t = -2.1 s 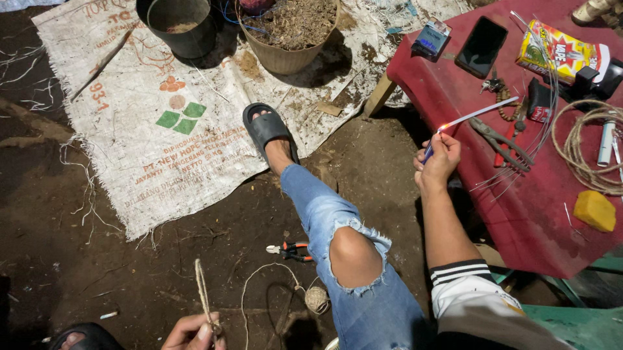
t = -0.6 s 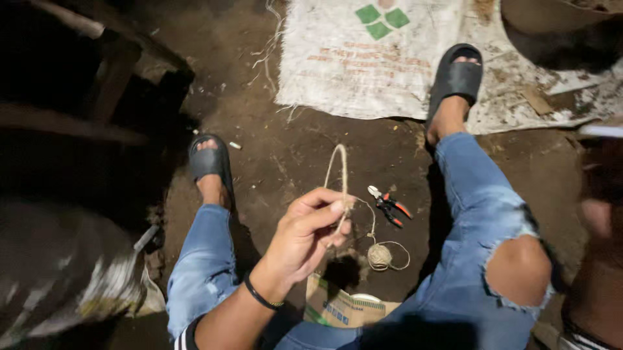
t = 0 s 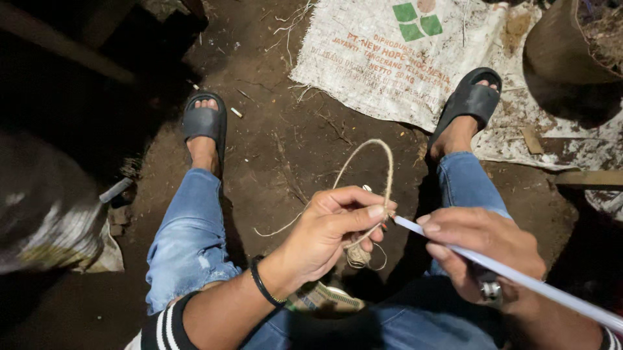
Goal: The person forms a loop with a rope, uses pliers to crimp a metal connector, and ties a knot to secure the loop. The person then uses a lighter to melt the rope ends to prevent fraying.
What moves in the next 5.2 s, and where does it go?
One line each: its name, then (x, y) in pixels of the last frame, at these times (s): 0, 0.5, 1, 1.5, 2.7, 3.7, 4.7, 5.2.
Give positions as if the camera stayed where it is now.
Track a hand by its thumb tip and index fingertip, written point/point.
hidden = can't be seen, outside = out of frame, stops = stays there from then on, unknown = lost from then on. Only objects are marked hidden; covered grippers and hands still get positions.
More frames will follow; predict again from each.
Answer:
twine-wrapped ring: (363, 192) (357, 189) (359, 193) (358, 194) (374, 200) (359, 203) (357, 216) (366, 179)
white hot glue stick: (508, 273) (480, 282) (484, 285) (460, 285) (493, 178) (446, 234) (454, 236) (460, 207)
blue lighter: (489, 288) (457, 289) (457, 288) (441, 287) (451, 169) (432, 202) (449, 214) (451, 167)
left hand: (376, 210)/(387, 206) (380, 211)/(389, 208) (379, 212)/(388, 210) (378, 213)/(384, 212) (385, 226)/(392, 225) (393, 260)/(399, 261) (395, 276)/(397, 296) (410, 258)/(402, 232)
right hand: (434, 233)/(436, 226) (416, 236)/(419, 228) (419, 233)/(424, 225) (417, 237)/(420, 224) (416, 152)/(406, 141) (389, 209)/(380, 189) (393, 206)/(391, 198) (408, 153)/(408, 146)

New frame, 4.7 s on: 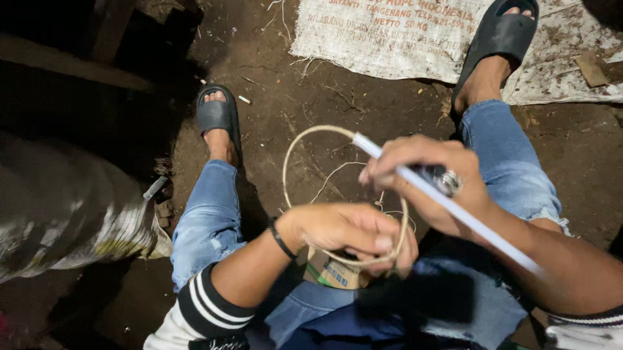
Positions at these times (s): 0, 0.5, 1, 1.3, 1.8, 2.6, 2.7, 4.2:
twine-wrapped ring: (346, 194) (352, 154) (356, 153) (359, 166) (360, 165) (364, 167) (363, 166) (347, 184)
white hot glue stick: (448, 203) (461, 169) (462, 170) (463, 174) (456, 164) (447, 146) (445, 146) outside
blue lighter: (440, 180) (447, 126) (449, 130) (447, 135) (437, 123) (427, 112) (427, 112) (613, 104)
left hand: (392, 251)/(400, 271) (404, 231)/(397, 205) (391, 210)/(398, 211) (392, 215)/(406, 218) (392, 210)/(397, 205) (386, 212)/(386, 198) (388, 212)/(382, 198) (353, 197)/(371, 177)
right hand: (380, 180)/(375, 172) (396, 118)/(396, 111) (395, 122)/(393, 114) (390, 128)/(386, 121) (389, 122)/(386, 115) (387, 117)/(385, 110) (387, 115)/(386, 110) (605, 60)/(573, 55)

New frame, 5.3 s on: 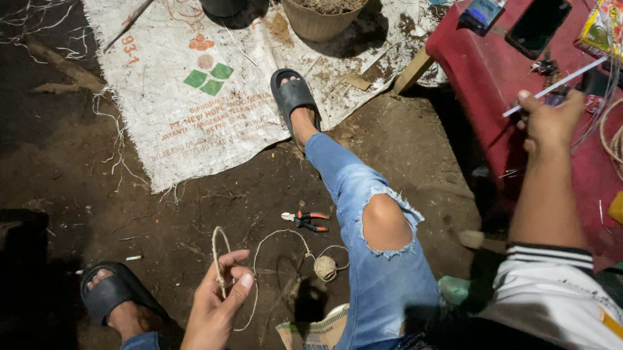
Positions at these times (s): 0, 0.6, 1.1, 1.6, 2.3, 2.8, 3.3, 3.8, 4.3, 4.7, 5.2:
twine-wrapped ring: (221, 262) (230, 265) (237, 260) (227, 262) (154, 237) (207, 235) (172, 221) (181, 228) (182, 230) (190, 227) (190, 233)
white hot glue stick: (555, 87) (520, 116) (569, 81) hidden hidden hidden hidden hidden hidden hidden hidden
left hand: (249, 279)/(244, 256) (256, 282)/(251, 258) (263, 278)/(258, 255) (258, 293)/(257, 258) (52, 308)/(104, 269) (148, 254)/(172, 243) (111, 265)/(139, 251) (106, 270)/(133, 261) (102, 274)/(130, 263) (116, 273)/(136, 262) (111, 274)/(133, 258)
right hand: (520, 96)/(556, 90) (523, 106)/(560, 92) (521, 68)/(533, 57) unknown

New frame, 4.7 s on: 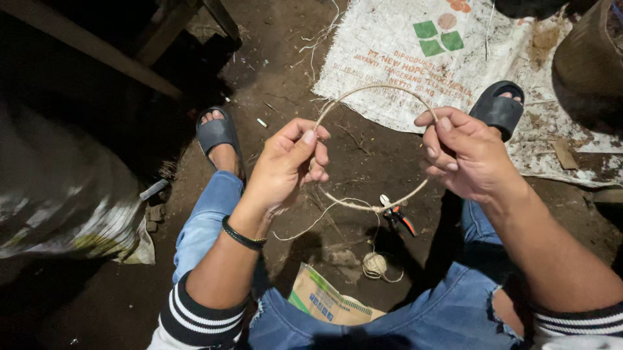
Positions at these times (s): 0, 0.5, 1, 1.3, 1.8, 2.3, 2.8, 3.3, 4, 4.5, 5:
twine-wrapped ring: (375, 147) (370, 152) (373, 160) (373, 164) (383, 180) (386, 145) (396, 177) (376, 133) (377, 169) (374, 177) (385, 178)
left hand: (310, 132)/(323, 136) (307, 129)/(322, 132) (318, 137)/(335, 146) (316, 137)/(331, 146) (334, 150)/(345, 160) (330, 148)/(348, 146) (348, 163)/(363, 168) (326, 146)/(339, 147) (334, 128)/(324, 153) (331, 132)/(337, 149) (335, 144)/(352, 146)
right hand: (444, 121)/(423, 125) (443, 127)/(414, 127) (442, 123)/(425, 131) (437, 127)/(413, 131) (430, 134)/(413, 130) (452, 110)/(434, 107) (425, 128)/(413, 141) (453, 112)/(422, 111) (417, 126)/(426, 142) (422, 125)/(402, 140) (429, 130)/(405, 137)

